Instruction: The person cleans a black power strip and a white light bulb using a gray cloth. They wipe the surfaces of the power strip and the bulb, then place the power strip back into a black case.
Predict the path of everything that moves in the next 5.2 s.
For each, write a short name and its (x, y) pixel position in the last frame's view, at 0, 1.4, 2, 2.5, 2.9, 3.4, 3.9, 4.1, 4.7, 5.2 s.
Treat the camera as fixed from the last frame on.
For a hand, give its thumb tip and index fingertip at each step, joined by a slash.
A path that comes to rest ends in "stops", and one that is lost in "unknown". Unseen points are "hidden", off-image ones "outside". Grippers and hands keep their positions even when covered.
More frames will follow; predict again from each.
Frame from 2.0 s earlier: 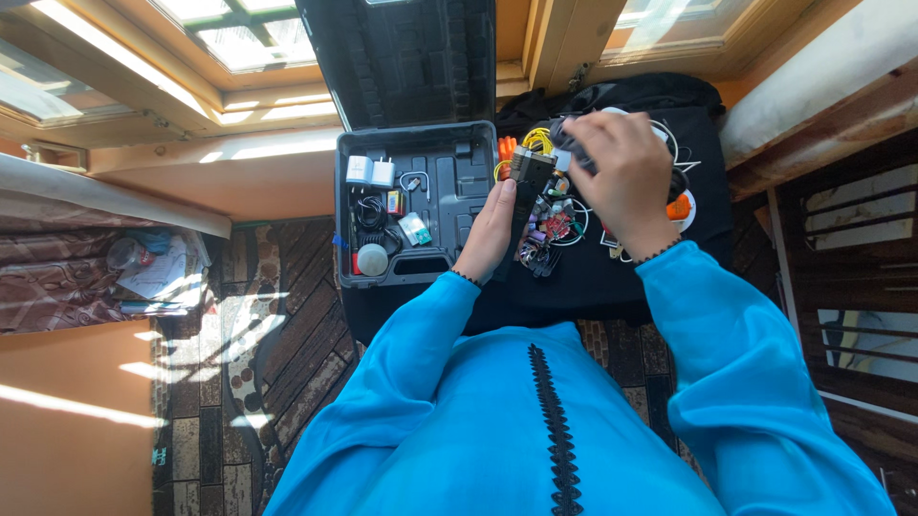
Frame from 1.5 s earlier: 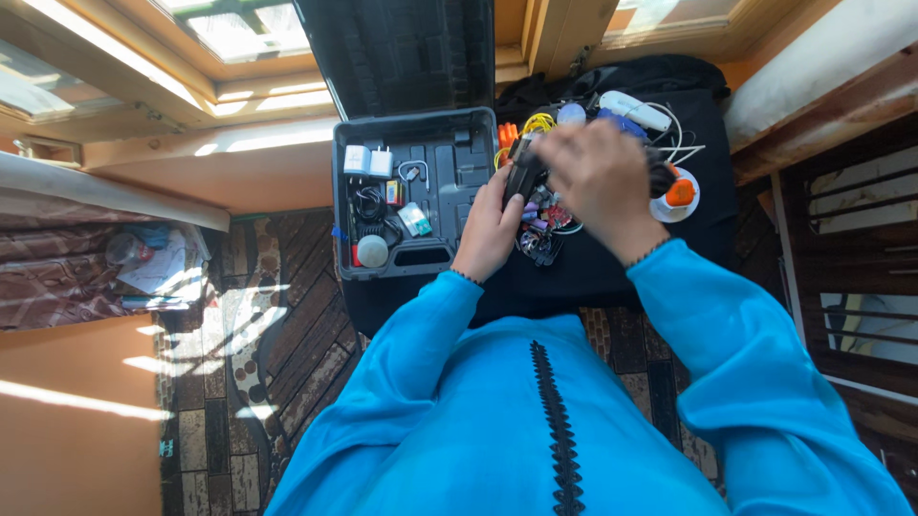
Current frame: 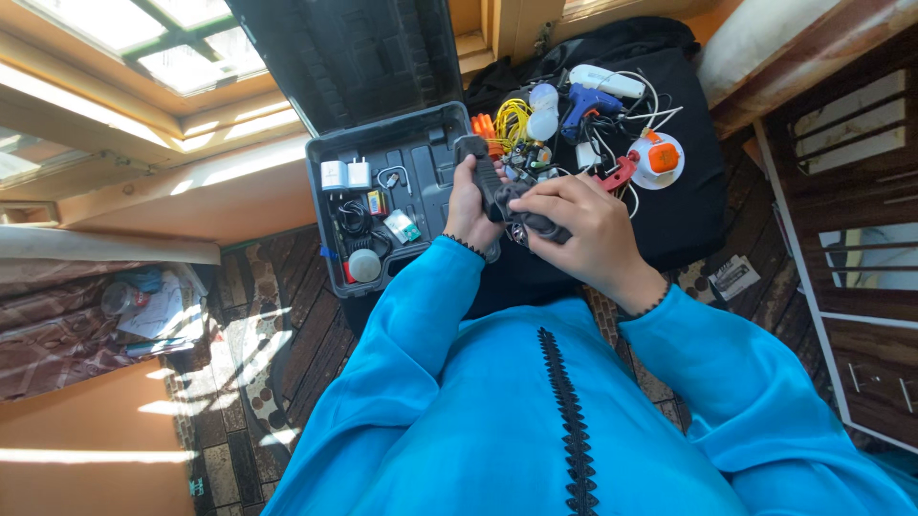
black flashlight with silver head: (486, 178) (487, 173) (485, 161) (470, 169) (463, 181) (474, 182) (470, 185) (474, 190) (480, 185) (478, 183)
gray cloth: (534, 218) (521, 142) (482, 214) (556, 175) (563, 192) (514, 139) (499, 144) (495, 143) (513, 142) (509, 167)
left hand: (469, 155)/(496, 163) (476, 154)/(503, 156) (463, 154)/(494, 168) (450, 164)/(488, 170) (446, 165)/(481, 182) (461, 167)/(488, 171) (459, 170)/(480, 178) (455, 167)/(491, 196) (458, 161)/(501, 183) (467, 167)/(489, 165)
right hand: (530, 233)/(518, 204) (515, 146)/(507, 120) (493, 221)/(474, 206) (478, 222)/(454, 207) (480, 237)/(459, 218) (510, 132)/(510, 103) (487, 140)/(492, 117) (483, 154)/(491, 121) (496, 133)/(499, 116) (489, 162)/(494, 150)

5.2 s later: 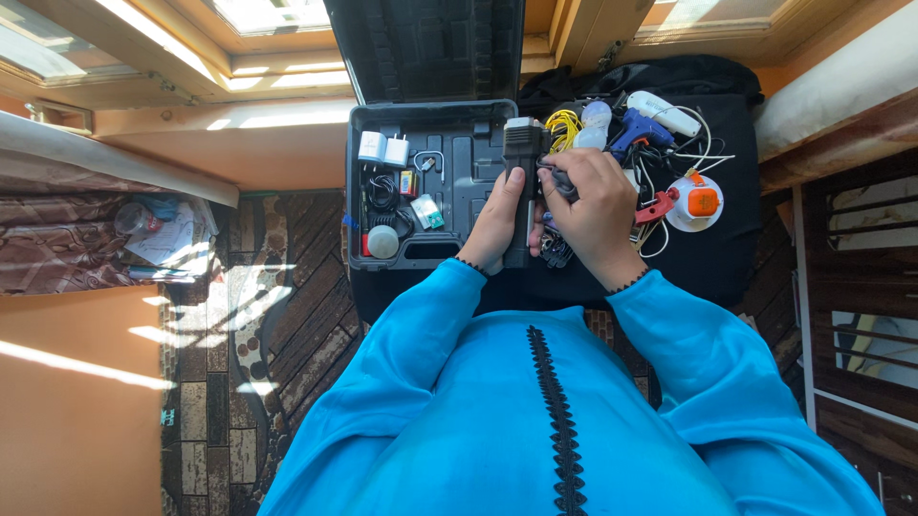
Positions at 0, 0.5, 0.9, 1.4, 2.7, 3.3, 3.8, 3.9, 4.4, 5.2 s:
black flashlight with silver head: (522, 189) (523, 196) (527, 196) (534, 195) (518, 173) (526, 177) (530, 174) (528, 172) (526, 167) (512, 183)
gray cloth: (561, 182) (578, 167) (581, 180) (579, 201) (563, 159) (578, 175) (593, 195) (588, 176) (565, 184) (541, 212)
left hand: (515, 172)/(536, 174) (516, 181)/(536, 182) (510, 174)/(541, 204) (527, 189)/(539, 173) (514, 193)/(509, 149) (520, 196)/(518, 154) (522, 193)/(524, 149) (523, 191)/(525, 148) (537, 192)/(523, 151) (500, 164)/(537, 172)
right hand: (542, 173)/(550, 162) (574, 139)/(587, 120) (564, 175)/(575, 157) (565, 174)/(568, 159) (547, 155)/(546, 134) (557, 175)/(556, 162) (566, 177)/(561, 163) (577, 152)/(569, 136) (566, 172)/(557, 148) (531, 209)/(526, 172)

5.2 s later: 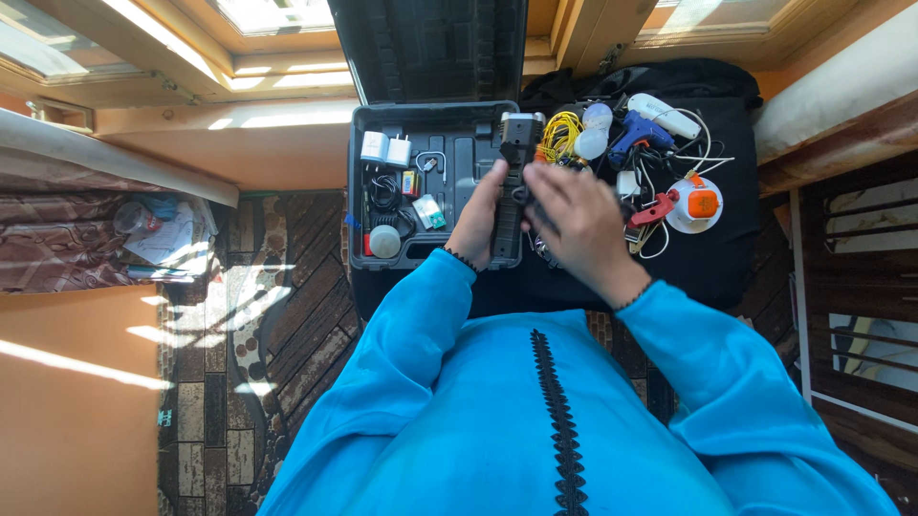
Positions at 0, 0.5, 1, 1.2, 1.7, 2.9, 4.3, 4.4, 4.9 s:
black flashlight with silver head: (512, 183) (514, 186) (510, 193) (514, 190) (507, 173) (485, 167) (494, 166) (490, 172) (481, 173)
gray cloth: (542, 212) (614, 215) (655, 171) (542, 192) (536, 202) (521, 231) (614, 186) (616, 204) (577, 186)
left hand: (501, 165)/(537, 173) (498, 177)/(521, 156) (492, 186)/(524, 171) (496, 181)/(524, 162) (498, 167)/(504, 143) (465, 152)/(495, 154) (455, 158)/(508, 153) (449, 158)/(503, 157) (458, 167)/(491, 179)
right hand: (532, 209)/(527, 172) (514, 227)/(503, 213) (547, 167)/(539, 148) (535, 189)/(530, 171) (522, 205)/(521, 188) (516, 230)/(505, 198) (516, 214)/(506, 198) (523, 222)/(512, 208) (499, 222)/(476, 206)

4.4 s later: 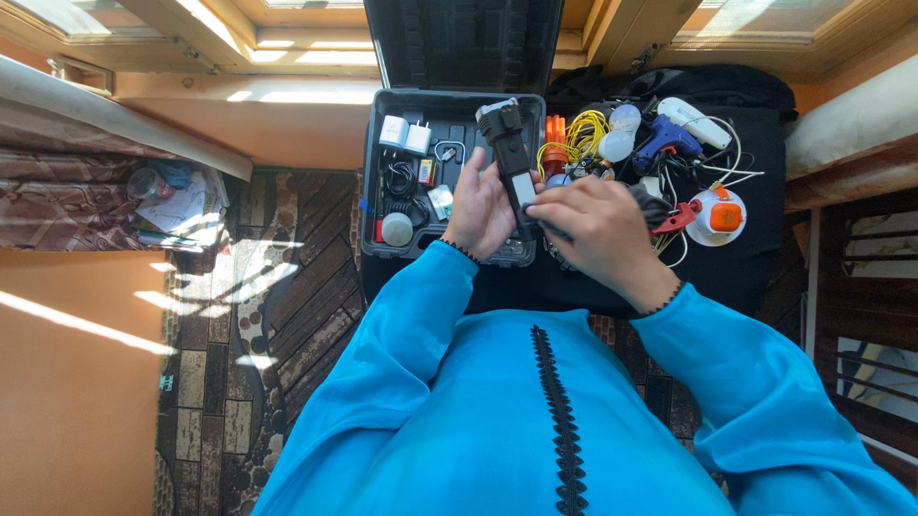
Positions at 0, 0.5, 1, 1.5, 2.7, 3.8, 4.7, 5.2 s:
gray cloth: (645, 208) (608, 186) (619, 175) (583, 197) (546, 208) (625, 172) (600, 205) (630, 192)
left hand: (474, 148)/(529, 151) (482, 158)/(515, 173) (492, 159)/(526, 173) (497, 161)/(533, 173) (498, 172)/(523, 176) (468, 157)/(512, 147) (477, 157)/(521, 152) (502, 170)/(527, 163)
right hand: (546, 219)/(538, 204) (523, 217)/(502, 199) (538, 205)/(513, 186) (561, 189)/(552, 173) (524, 205)/(522, 185) (512, 199)/(518, 188) (498, 232)/(502, 219) (519, 196)/(521, 190)

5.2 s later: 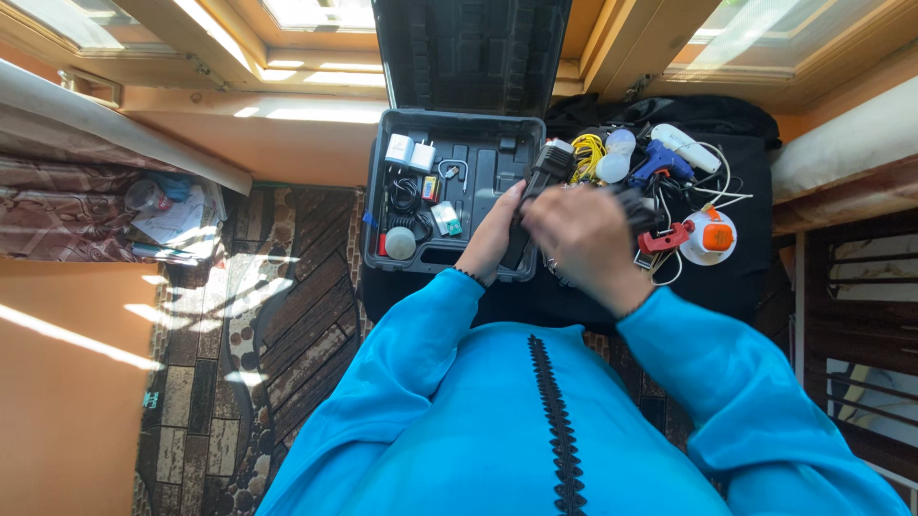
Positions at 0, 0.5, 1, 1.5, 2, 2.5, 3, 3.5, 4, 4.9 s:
black flashlight with silver head: (531, 198) (551, 181) (541, 190) (535, 184) (541, 189) (539, 199) (540, 227) (533, 230) (535, 227) (539, 210)
gray cloth: (637, 212) (596, 184) (664, 208) (587, 194) (597, 162) (604, 181) (600, 165) (597, 177) (588, 164) (574, 216)
left hand: (512, 188)/(535, 183) (550, 211)/(531, 171) (555, 206)/(548, 179) (544, 205)/(527, 164) (543, 208)/(539, 164) (540, 222)/(535, 177) (535, 208)/(553, 212) (521, 187)/(557, 223) (523, 183)/(555, 224) (528, 194)/(542, 203)
right hand: (530, 213)/(533, 207) (601, 125)/(593, 122) (560, 209)/(547, 188) (560, 183)/(560, 158) (574, 163)/(589, 145) (601, 170)/(593, 155) (602, 165)/(596, 150) (590, 172)/(589, 156) (565, 191)/(567, 179) (557, 207)/(568, 199)

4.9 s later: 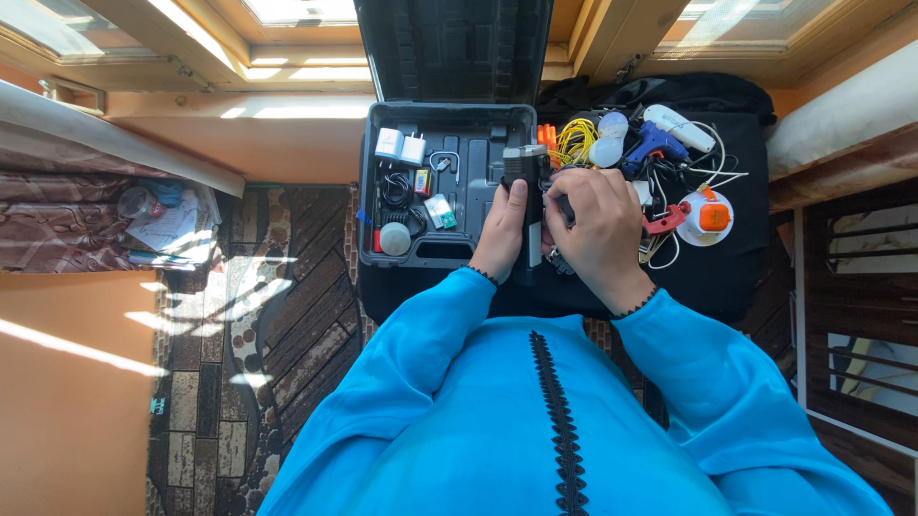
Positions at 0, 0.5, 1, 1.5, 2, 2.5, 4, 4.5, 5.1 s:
black flashlight with silver head: (529, 201) (524, 193) (519, 202) (527, 187) (514, 187) (512, 183) (513, 192) (505, 196) (485, 193)
gray cloth: (564, 206) (594, 172) (569, 207) (547, 243) (521, 235) hidden (550, 172) (548, 199) (545, 231)
left hand: (517, 185)/(532, 193) (533, 197)/(525, 190) (505, 185)/(529, 174) (509, 187)/(525, 159) (495, 173)/(510, 151) (489, 179)/(496, 148) (496, 178)/(518, 179) (474, 168)/(518, 171) (472, 174)/(491, 181)
right hand: (546, 198)/(556, 189) (584, 158)/(597, 134) (550, 199)/(546, 181) (545, 242)/(533, 235) (522, 243)/(511, 229) (518, 235)/(506, 227) (535, 166)/(530, 151) (523, 193)/(513, 174) (522, 234)/(514, 220)

